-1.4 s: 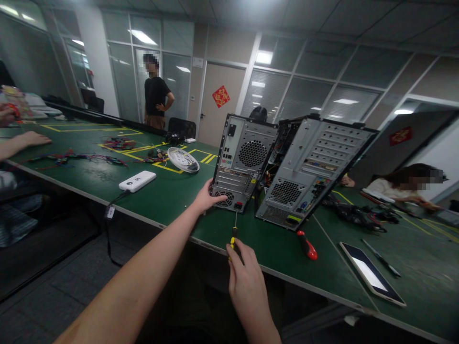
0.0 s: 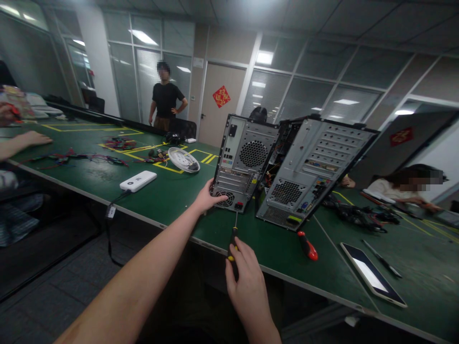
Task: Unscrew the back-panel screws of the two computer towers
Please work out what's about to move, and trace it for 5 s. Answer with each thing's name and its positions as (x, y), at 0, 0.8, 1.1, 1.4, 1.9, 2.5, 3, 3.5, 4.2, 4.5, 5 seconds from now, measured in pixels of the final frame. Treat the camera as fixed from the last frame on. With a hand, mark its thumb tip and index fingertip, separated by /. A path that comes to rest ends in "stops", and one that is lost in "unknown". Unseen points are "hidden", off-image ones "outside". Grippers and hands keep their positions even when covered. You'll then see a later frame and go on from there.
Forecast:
right hand: (231, 259)/(226, 245) (234, 259)/(224, 246) (233, 257)/(228, 245) (233, 257)/(228, 246) (232, 257)/(226, 243) (231, 257)/(222, 242) (235, 259)/(225, 242) (236, 259)/(227, 243) (237, 260)/(227, 244) (239, 262)/(227, 243) (241, 265)/(228, 244)

